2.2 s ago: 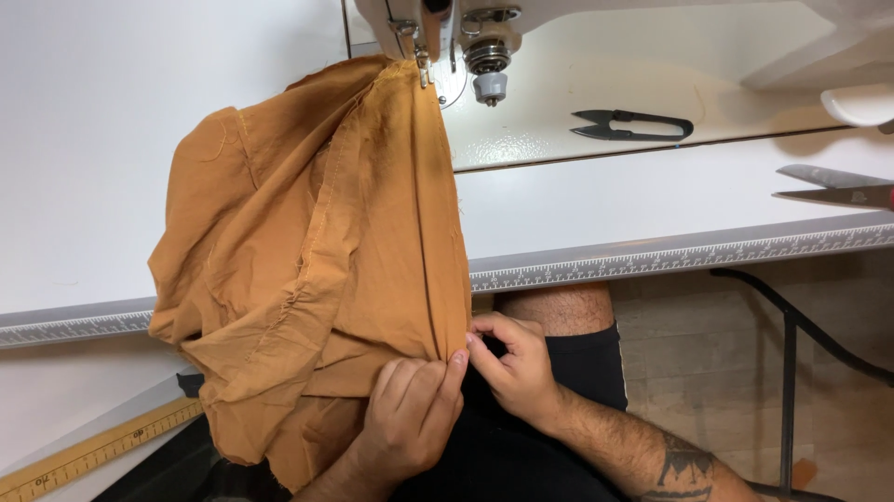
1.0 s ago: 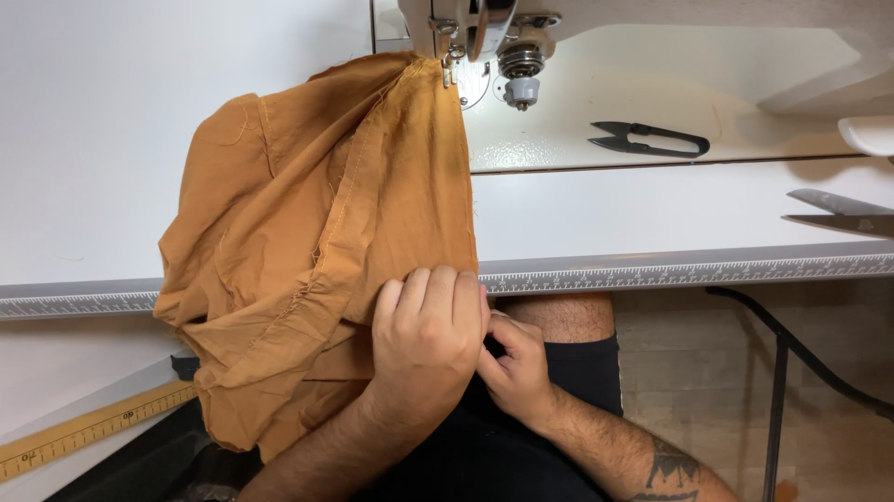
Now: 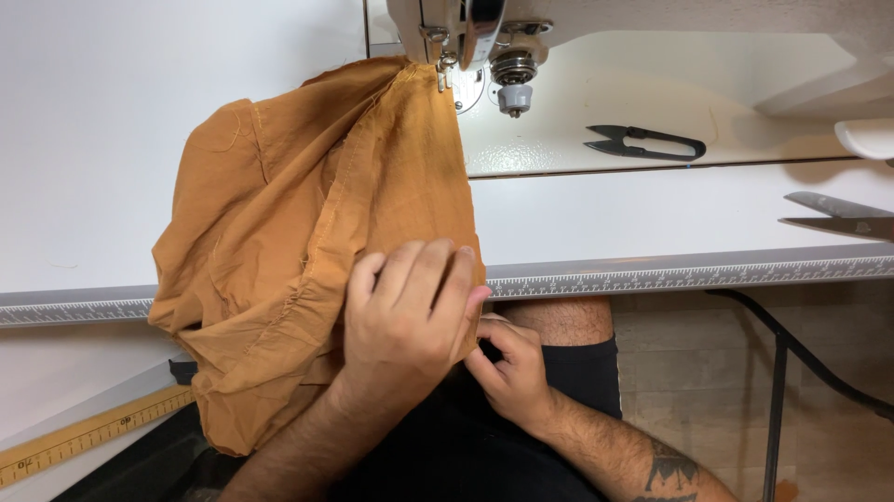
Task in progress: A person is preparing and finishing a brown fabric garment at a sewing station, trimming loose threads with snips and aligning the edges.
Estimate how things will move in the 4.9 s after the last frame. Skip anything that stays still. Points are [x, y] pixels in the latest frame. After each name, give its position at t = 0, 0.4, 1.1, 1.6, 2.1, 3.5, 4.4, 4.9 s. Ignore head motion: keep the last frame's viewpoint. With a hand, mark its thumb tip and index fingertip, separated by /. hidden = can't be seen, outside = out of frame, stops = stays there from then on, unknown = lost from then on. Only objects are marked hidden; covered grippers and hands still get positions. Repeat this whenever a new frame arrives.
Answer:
brown fabric garment: [319, 248] [331, 250] [311, 245] [300, 234] [301, 242] [298, 206] [295, 253] [220, 268]
left hand: [491, 284]/[460, 255] [398, 232]/[331, 183] [380, 229]/[317, 155] [378, 229]/[314, 151] [386, 243]/[373, 149] [345, 117]/[304, 15] [68, 403]/[73, 402] unknown
right hand: [462, 337]/[462, 343] [460, 336]/[458, 337] [477, 238]/[464, 240] [435, 274]/[444, 276] [447, 288]/[440, 266] [478, 346]/[471, 336] [422, 393]/[414, 399] [413, 386]/[415, 405]

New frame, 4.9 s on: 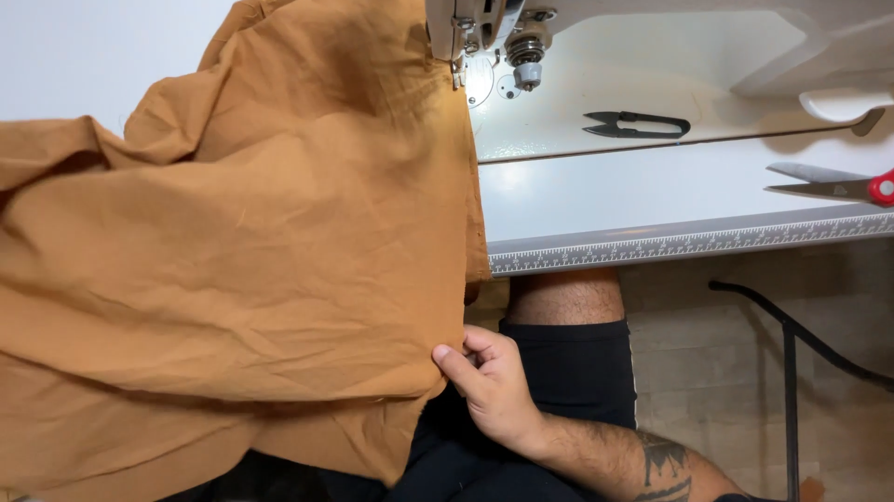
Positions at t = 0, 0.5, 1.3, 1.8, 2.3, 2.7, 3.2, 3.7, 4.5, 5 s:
brown fabric garment: [265, 244] [345, 227] [328, 199] [342, 219] [358, 200] [319, 239] [305, 247] [306, 239] [316, 221] [319, 226]
right hand: [439, 348]/[442, 367] [479, 367]/[472, 389] [494, 310]/[498, 286] [414, 352]/[405, 334] [432, 342]/[407, 312] [520, 368]/[503, 339] [513, 353]/[504, 351] [485, 347]/[483, 354] [487, 350]/[488, 359] [482, 354]/[480, 364]

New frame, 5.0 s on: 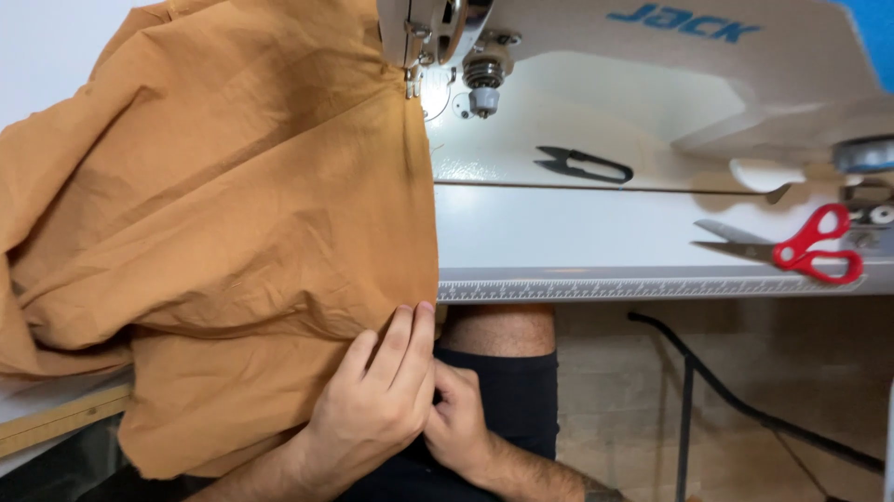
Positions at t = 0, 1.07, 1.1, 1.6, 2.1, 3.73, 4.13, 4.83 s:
brown fabric garment: [230, 223] [223, 212] [223, 206] [222, 186] [209, 164] [248, 208] [239, 195] [216, 207]
left hand: [423, 371]/[428, 338] [298, 173]/[238, 51] [296, 168]/[240, 44] [290, 160]/[247, 26] [288, 107]/outside [251, 71]/outside [258, 79]/outside unknown
right hand: [408, 381]/[405, 392] [434, 229]/[413, 205] [433, 227]/[411, 205] [417, 215]/[402, 199] [409, 187]/[400, 156] [421, 380]/[420, 381] [407, 347]/[409, 353] [392, 389]/[412, 408]

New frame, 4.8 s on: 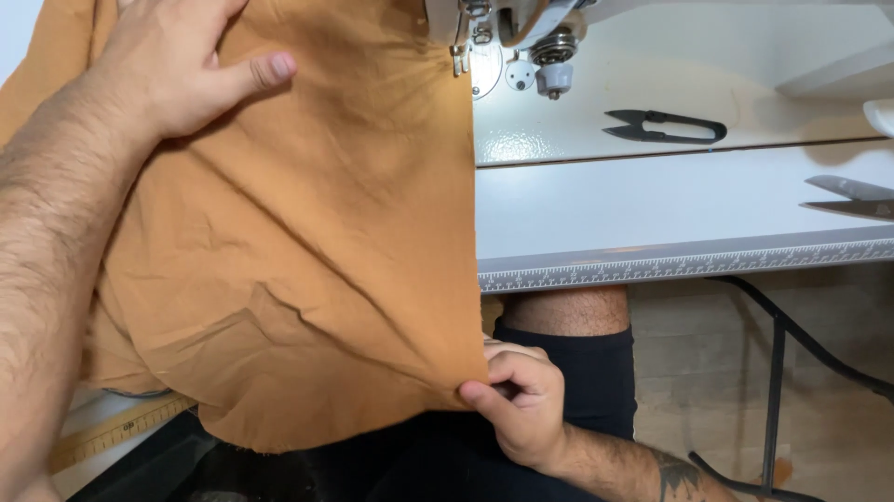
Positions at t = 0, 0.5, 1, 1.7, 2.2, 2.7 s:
brown fabric garment: [279, 216] [276, 211] [257, 204] [270, 187] [266, 183] [256, 182]
right hand: [465, 384]/[485, 400] [479, 328]/[488, 310] [448, 215]/[460, 226] [461, 218]/[469, 217] [456, 224]/[455, 209] [460, 210]/[446, 176]

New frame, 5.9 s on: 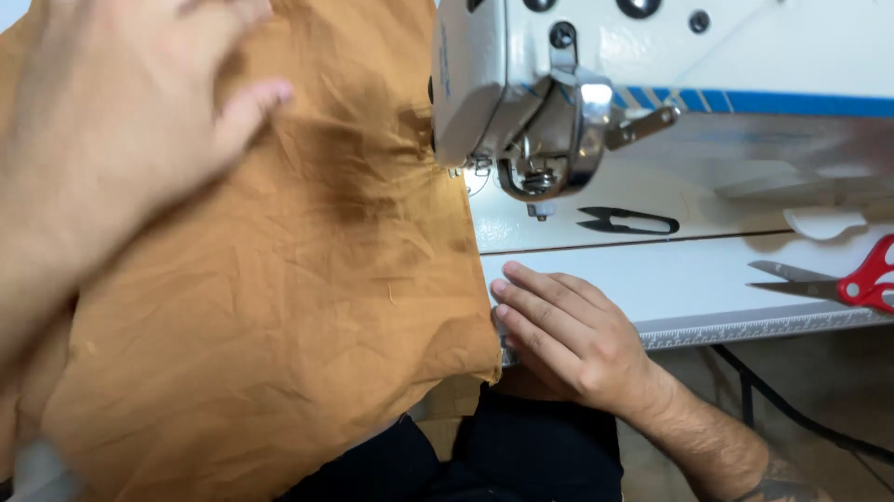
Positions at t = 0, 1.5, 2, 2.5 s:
brown fabric garment: [265, 251] [295, 280] [260, 287] [186, 257]
left hand: [286, 86]/[254, 3] [331, 485]/[288, 432] [201, 269]/[116, 171] [423, 252]/[360, 254]
right hand: [505, 333]/[500, 311] [556, 388]/[552, 384] [480, 415]/[483, 418] [410, 419]/[407, 417]

